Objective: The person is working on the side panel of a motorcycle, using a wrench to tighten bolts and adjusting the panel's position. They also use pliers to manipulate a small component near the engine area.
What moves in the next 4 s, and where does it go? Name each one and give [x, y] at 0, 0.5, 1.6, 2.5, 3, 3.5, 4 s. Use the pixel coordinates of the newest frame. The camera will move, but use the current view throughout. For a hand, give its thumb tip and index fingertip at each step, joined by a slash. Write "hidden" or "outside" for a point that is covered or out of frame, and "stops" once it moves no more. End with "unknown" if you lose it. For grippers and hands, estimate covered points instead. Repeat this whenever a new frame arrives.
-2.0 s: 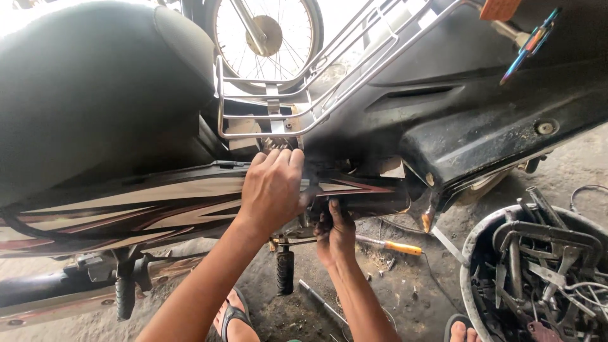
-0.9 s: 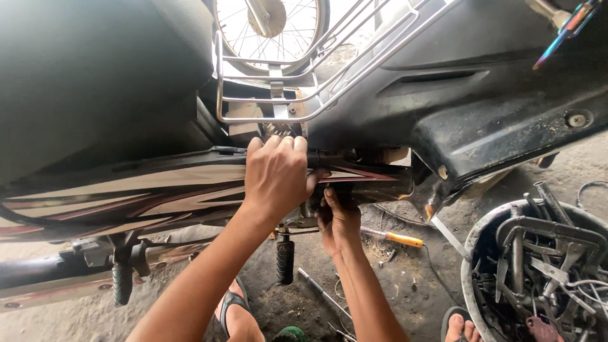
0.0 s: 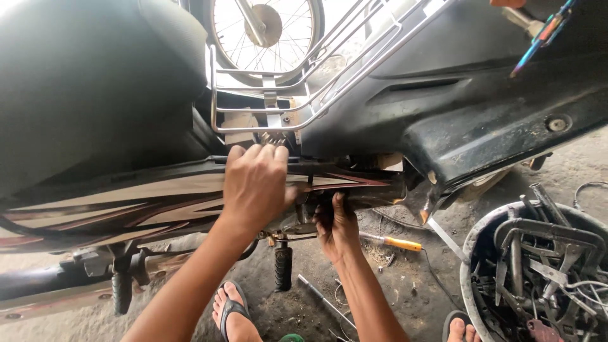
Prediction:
black side panel with white and red stripes: [190, 201] [190, 200] [199, 197] stops
left hand: [290, 189]/[278, 161] [318, 181]/[292, 162] [304, 178]/[293, 147] [303, 174]/[294, 146] [302, 175]/[294, 146] [299, 174]/[294, 147] [312, 171]/[295, 139]
right hand: [341, 193]/[329, 206] [339, 192]/[330, 205] [339, 191]/[333, 203] [349, 143]/[347, 168] [352, 139]/[346, 166] [355, 138]/[349, 161] [351, 140]/[358, 155]

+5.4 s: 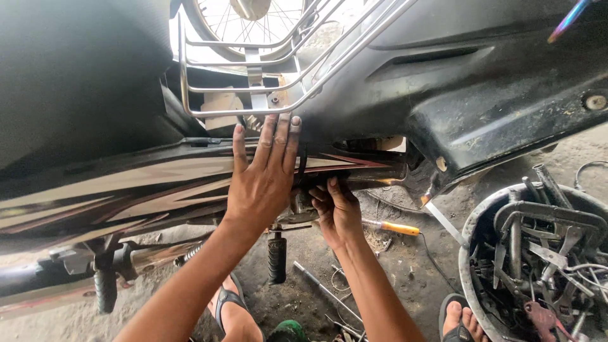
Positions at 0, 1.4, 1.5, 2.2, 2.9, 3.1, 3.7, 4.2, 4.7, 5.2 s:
black side panel with white and red stripes: [176, 187] [170, 190] [171, 189] [182, 180] [190, 171] [191, 169] [185, 174] [188, 181] [201, 169] [218, 159]
left hand: [281, 161]/[295, 122] [290, 164]/[258, 128] [284, 162]/[260, 134] [311, 171]/[283, 122] [305, 147]/[323, 110] [307, 145]/[323, 109] [287, 149]/[324, 112] [307, 170]/[323, 113] [318, 205]/[315, 204] [306, 176]/[311, 180]
right hand: [334, 183]/[330, 182] [403, 180]/[431, 158] [403, 177]/[424, 163] [399, 173]/[429, 159] [412, 170]/[448, 165] [411, 170]/[440, 157] [408, 169]/[442, 154] [411, 174]/[450, 152] [427, 193]/[446, 202] [338, 154]/[354, 128]

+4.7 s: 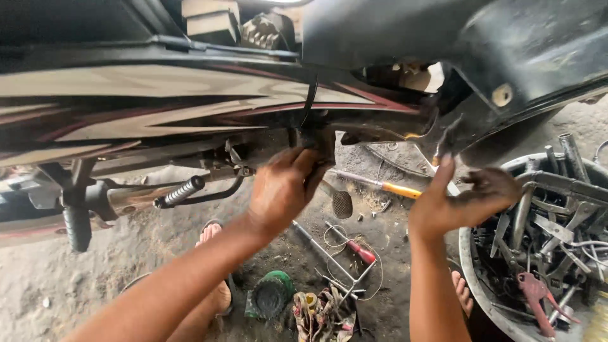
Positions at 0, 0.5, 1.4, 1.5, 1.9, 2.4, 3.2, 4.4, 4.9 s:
black side panel with white and red stripes: [181, 103] [202, 92] [216, 95] [216, 95] [217, 92] [229, 96] [234, 102] [231, 107] [202, 110]
left hand: [323, 161]/[320, 160] [312, 124]/[317, 131] [310, 124]/[313, 137] [311, 126]/[312, 136] [312, 124]/[313, 135] [320, 127]/[315, 133] [317, 128]/[315, 137] [316, 129]/[317, 135] [320, 124]/[310, 129]
right hand: [458, 155]/[484, 167] [353, 99]/[379, 64] [358, 102]/[384, 90] [360, 103]/[383, 90] [358, 105]/[384, 87] [354, 103]/[384, 81] [353, 105]/[380, 76] [363, 113]/[384, 83] [356, 112]/[377, 77]

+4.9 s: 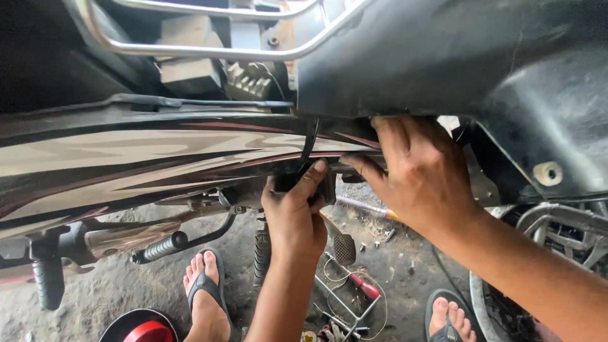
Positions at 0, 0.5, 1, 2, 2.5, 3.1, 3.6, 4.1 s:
black side panel with white and red stripes: [181, 157] [176, 161] [186, 153] [209, 148] [196, 151] [170, 156] [178, 157] [164, 160]
left hand: [314, 167]/[303, 172] [310, 168]/[317, 165] [314, 173]/[315, 171] [321, 171]/[315, 176] [285, 169]/[300, 166] [285, 166]/[300, 163] [283, 165]/[294, 170] [282, 163]/[289, 170]
right hand: [353, 157]/[377, 121] [354, 162]/[382, 109] [356, 156]/[383, 118] [352, 157]/[382, 133] [362, 161]/[384, 144] [334, 154]/[373, 142] [366, 240]/[379, 199] [428, 197]/[455, 184]

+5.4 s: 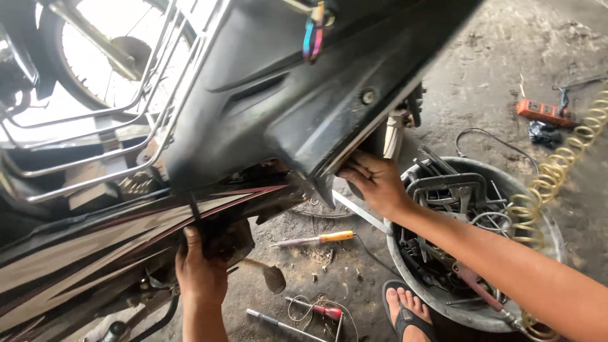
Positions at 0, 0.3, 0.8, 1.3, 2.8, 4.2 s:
black side panel with white and red stripes: [114, 252] [122, 245] [125, 247] [116, 251] stops
red-handled screwdriver: [319, 309] [319, 309] [319, 309] [319, 309] [320, 197] [412, 252]
left hand: [185, 232]/[204, 226] [183, 231]/[200, 227] [193, 230]/[206, 225] [208, 243]/[186, 245] [339, 285]/[341, 280] [332, 256]/[335, 246]
right hand: [343, 172]/[337, 160] [343, 183]/[333, 163] [344, 188]/[335, 162] [353, 182]/[353, 157] [340, 211]/[338, 206] [445, 252]/[438, 237]

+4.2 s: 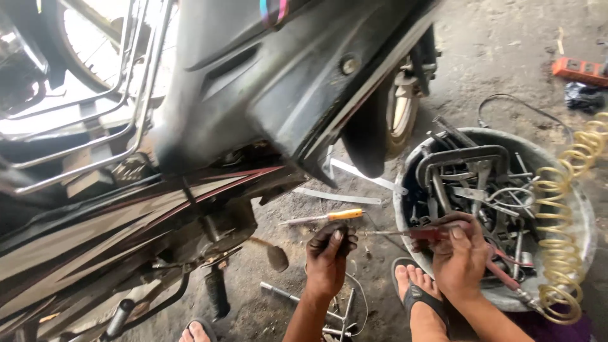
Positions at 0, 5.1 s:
red-handled screwdriver: [423, 232] [387, 92]
right hand: [458, 232]/[451, 216] [393, 88]/[390, 89]

